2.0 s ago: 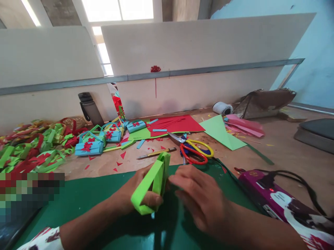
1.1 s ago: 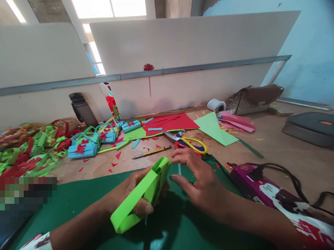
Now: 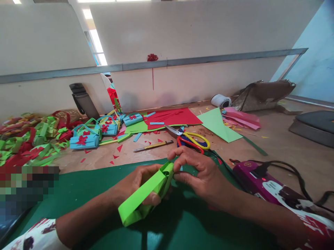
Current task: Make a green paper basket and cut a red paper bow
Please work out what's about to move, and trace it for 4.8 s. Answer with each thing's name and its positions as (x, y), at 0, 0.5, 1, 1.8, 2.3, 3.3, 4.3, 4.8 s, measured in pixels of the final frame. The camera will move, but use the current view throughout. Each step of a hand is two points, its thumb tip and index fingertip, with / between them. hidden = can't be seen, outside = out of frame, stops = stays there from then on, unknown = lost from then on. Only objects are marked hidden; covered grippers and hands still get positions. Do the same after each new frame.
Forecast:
green paper basket: (154, 189) (156, 183) (156, 185) (157, 188) (159, 185) (158, 187) (156, 186) (149, 163)
left hand: (164, 203)/(172, 183) (169, 207)/(171, 181) (168, 208)/(172, 184) (167, 212)/(175, 179) (165, 212)/(169, 188) (168, 212)/(172, 186) (167, 211)/(172, 183) (152, 151)/(163, 157)
right hand: (174, 172)/(176, 176) (180, 174)/(173, 167) (179, 176)/(169, 167) (178, 187)/(165, 178) (178, 177)/(169, 166) (174, 195)/(163, 182) (176, 200)/(165, 180) (175, 178)/(169, 154)

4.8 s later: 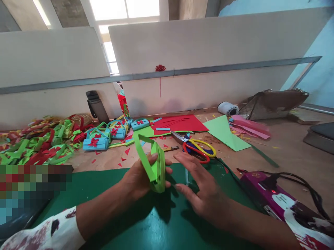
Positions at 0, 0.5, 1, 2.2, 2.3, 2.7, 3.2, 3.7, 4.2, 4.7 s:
green paper basket: (156, 167) (163, 169) (164, 170) (163, 181) (162, 182) (159, 187) (161, 184) (163, 176) (159, 173) (163, 198)
left hand: (159, 155)/(169, 162) (164, 157)/(173, 159) (165, 160)/(172, 163) (169, 165)/(178, 175) (168, 166)/(179, 177) (167, 179)/(183, 172) (165, 170)/(178, 168) (154, 168)/(158, 169) (148, 168)/(151, 164) (153, 178)/(157, 180)
right hand: (180, 183)/(175, 160) (173, 190)/(167, 161) (170, 187)/(165, 161) (179, 174)/(169, 161) (180, 174)/(168, 163) (177, 171)/(175, 153) (172, 170)/(172, 173) (173, 169)/(172, 171) (170, 158)/(165, 160) (169, 152)/(174, 172)

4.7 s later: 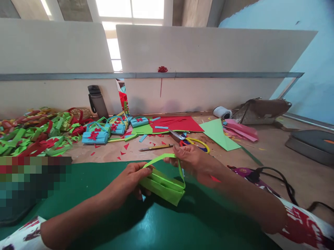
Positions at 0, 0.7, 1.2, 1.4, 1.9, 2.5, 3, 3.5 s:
green paper basket: (163, 185) (159, 169) (150, 156) (152, 161) stops
left hand: (153, 168)/(157, 171) (148, 161)/(154, 166) (139, 153)/(146, 154) (142, 155)/(149, 157) (144, 162)/(139, 146) (141, 168)/(146, 153) (139, 167)/(143, 155) (142, 167)/(144, 153)
right hand: (171, 144)/(174, 162) (172, 139)/(165, 149) (165, 165)/(160, 139) (167, 166)/(159, 146) (169, 165)/(162, 147) (163, 169)/(159, 153) (169, 167)/(162, 151) (168, 162)/(161, 150)

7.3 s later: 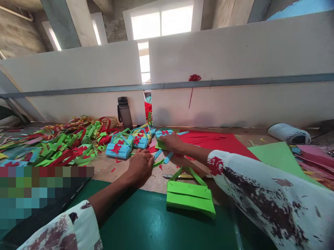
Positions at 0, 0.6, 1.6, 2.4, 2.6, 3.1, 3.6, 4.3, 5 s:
small red paper square: (152, 149) (151, 147) (202, 220) outside outside outside outside outside outside
lime green paper sheet: (161, 145) hidden (174, 153) stops
left hand: (154, 157)/(153, 163) (155, 159)/(154, 168) (203, 224)/(192, 224) outside/(198, 244) outside/(198, 246) (198, 235)/(207, 246) outside outside/(205, 219) outside/(206, 225)
right hand: (160, 146)/(159, 141) (151, 152)/(149, 148) (204, 207)/(203, 223) (210, 230)/outside (210, 228)/outside (213, 241)/outside (219, 244)/outside (213, 244)/(207, 232) outside/(208, 235)

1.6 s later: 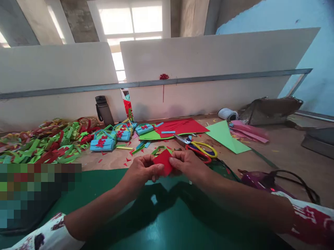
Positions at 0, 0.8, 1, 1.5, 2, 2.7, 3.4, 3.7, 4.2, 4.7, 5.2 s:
small red paper square: (164, 162) (171, 179) (171, 180) (170, 180) (170, 186) (168, 179) (167, 181) (167, 187) (170, 181) (171, 183) (170, 189)
left hand: (164, 164)/(160, 168) (169, 181)/(165, 180) (168, 181)/(165, 181) (161, 170)/(170, 178) (167, 179)/(175, 180) (173, 185)/(170, 168) (176, 193)/(170, 171) (173, 192)/(170, 173) (170, 185)/(163, 185) (167, 184)/(158, 181) (168, 187)/(159, 183)
right hand: (167, 158)/(167, 167) (170, 169)/(172, 182) (171, 169)/(171, 183) (172, 174)/(174, 184) (176, 176)/(175, 187) (172, 175)/(170, 172) (172, 183)/(170, 173) (173, 184)/(170, 173) (173, 183)/(173, 174) (178, 174)/(178, 183) (175, 186)/(176, 189)

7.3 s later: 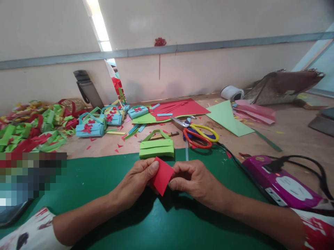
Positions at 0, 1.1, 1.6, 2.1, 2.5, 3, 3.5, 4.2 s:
small red paper square: (162, 176) (164, 179) (163, 178) (164, 178) (165, 172) (166, 170) (169, 168) (170, 186)
small red paper square: hidden hidden hidden hidden hidden (137, 150) (117, 151) (117, 151)
left hand: (161, 162)/(160, 180) (163, 164)/(164, 182) (163, 163)/(165, 180) (167, 165)/(169, 178) (172, 190)/(168, 164) (139, 154)/(140, 157) (158, 182)/(167, 176) (164, 191)/(167, 194)
right hand: (166, 184)/(170, 187) (165, 184)/(171, 187) (165, 183)/(172, 187) (167, 180)/(172, 188) (170, 168)/(177, 179) (171, 169)/(176, 179) (171, 165)/(177, 178) (180, 189)/(181, 198)

